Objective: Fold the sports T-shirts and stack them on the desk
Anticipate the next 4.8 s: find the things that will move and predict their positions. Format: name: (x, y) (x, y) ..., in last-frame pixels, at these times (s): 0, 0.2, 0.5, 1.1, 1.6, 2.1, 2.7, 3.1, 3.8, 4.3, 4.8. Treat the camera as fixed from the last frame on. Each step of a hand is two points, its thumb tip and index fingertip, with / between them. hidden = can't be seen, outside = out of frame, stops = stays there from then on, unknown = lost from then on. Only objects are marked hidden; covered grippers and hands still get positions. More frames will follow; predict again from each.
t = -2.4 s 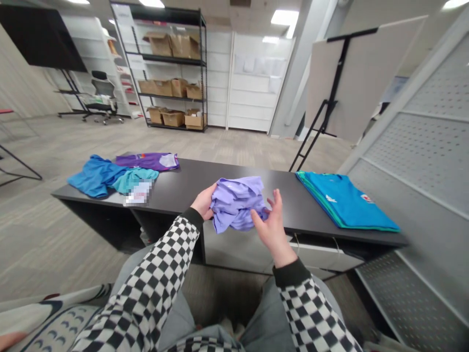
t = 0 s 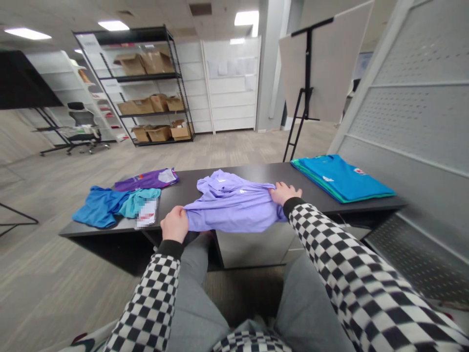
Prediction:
lavender sports T-shirt: (233, 203) (234, 203) (241, 205) (238, 204) (245, 209) (238, 210) (243, 212) (234, 212) (232, 215) (245, 209) (244, 210)
left hand: (184, 210)/(188, 212) (179, 210)/(181, 211) (208, 217)/(211, 206) (198, 233)/(206, 214) (232, 219)/(234, 210) (205, 204)/(203, 199) (222, 189)/(221, 191) (183, 189)/(183, 180) (221, 202)/(221, 191) (226, 200)/(223, 189) (218, 193)/(215, 185)

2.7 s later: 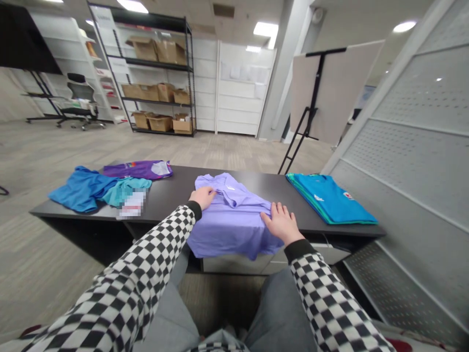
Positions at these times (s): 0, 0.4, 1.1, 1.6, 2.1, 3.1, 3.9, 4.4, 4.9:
lavender sports T-shirt: (232, 217) (223, 216) (221, 219) (234, 215) (233, 215) (229, 216) (231, 213) stops
left hand: (215, 191)/(213, 193) (175, 185)/(176, 176) (211, 204)/(213, 192) (216, 203)/(216, 191) (210, 194)/(208, 186) (219, 180)/(214, 174) (230, 184)/(226, 175) (227, 180)/(224, 174) (222, 176)/(218, 169)
right hand: (262, 212)/(273, 203) (262, 211)/(273, 203) (231, 201)/(233, 201) (296, 193)/(300, 197) (250, 192)/(256, 185) (246, 182)/(250, 177) (241, 180)/(246, 172) (239, 182)/(244, 174) (239, 179)/(238, 171)

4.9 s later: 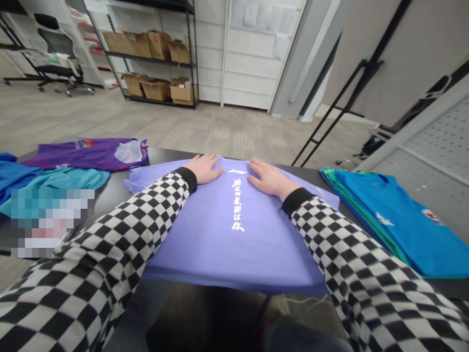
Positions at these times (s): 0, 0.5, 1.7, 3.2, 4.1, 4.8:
lavender sports T-shirt: (233, 221) (232, 220) (231, 223) (220, 220) (212, 220) (213, 209)
left hand: (224, 169)/(219, 156) (225, 169)/(219, 155) (225, 189)/(225, 171) (204, 169)/(199, 157) (203, 168)/(195, 163) (317, 203)/(311, 206)
right hand: (250, 175)/(249, 161) (249, 174)/(255, 161) (260, 193)/(263, 175) (295, 181)/(299, 174) (344, 199)/(342, 207) (350, 211)/(346, 215)

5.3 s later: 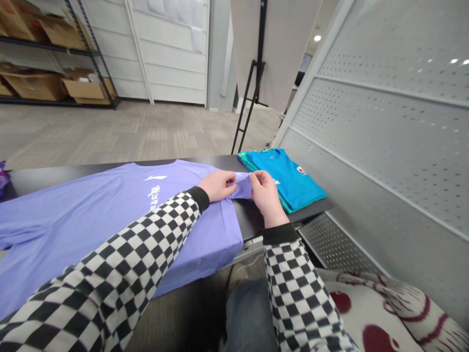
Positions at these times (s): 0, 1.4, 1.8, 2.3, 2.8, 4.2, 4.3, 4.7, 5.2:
left hand: (237, 186)/(232, 188) (229, 171)/(225, 181) (229, 180)/(228, 185) (237, 182)/(235, 183) (236, 178)/(235, 183) (239, 179)/(236, 176) (237, 180)/(235, 176) (239, 189)/(238, 187) (238, 191)/(244, 185)
right hand: (249, 172)/(250, 177) (253, 171)/(254, 174) (252, 178)/(255, 179) (249, 172)/(251, 178) (249, 174)/(251, 177) (244, 185)/(249, 176) (241, 185)/(249, 177) (241, 184)/(247, 185) (249, 186)/(247, 184)

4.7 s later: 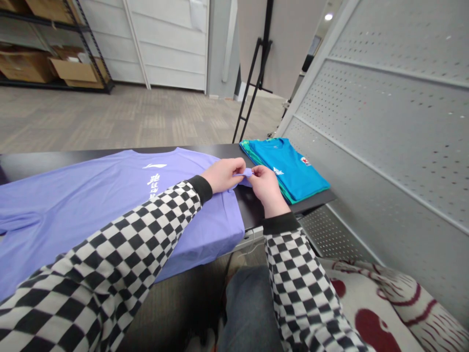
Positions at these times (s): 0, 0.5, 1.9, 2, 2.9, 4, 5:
left hand: (241, 178)/(239, 176) (239, 180)/(246, 175) (239, 182)/(242, 182) (240, 184)/(242, 185) (230, 175)/(234, 169) (235, 178)/(233, 181) (235, 176)/(235, 175)
right hand: (243, 173)/(249, 175) (251, 176)/(249, 174) (242, 162)/(247, 161) (244, 163)/(248, 160) (239, 182)/(234, 181) (235, 194)/(230, 196) unknown

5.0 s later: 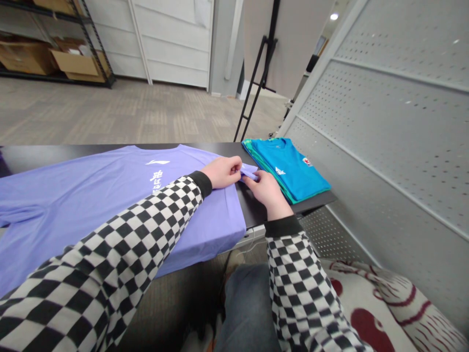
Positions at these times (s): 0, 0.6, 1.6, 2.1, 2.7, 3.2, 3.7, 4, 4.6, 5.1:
left hand: (238, 175)/(238, 174) (236, 176)/(238, 173) (250, 167)/(245, 166) (248, 168)/(247, 162) (240, 163)/(242, 160) (250, 166)/(243, 171) (246, 159)/(249, 157) (252, 167)/(246, 169) (249, 176)/(254, 177) (242, 167)/(244, 166)

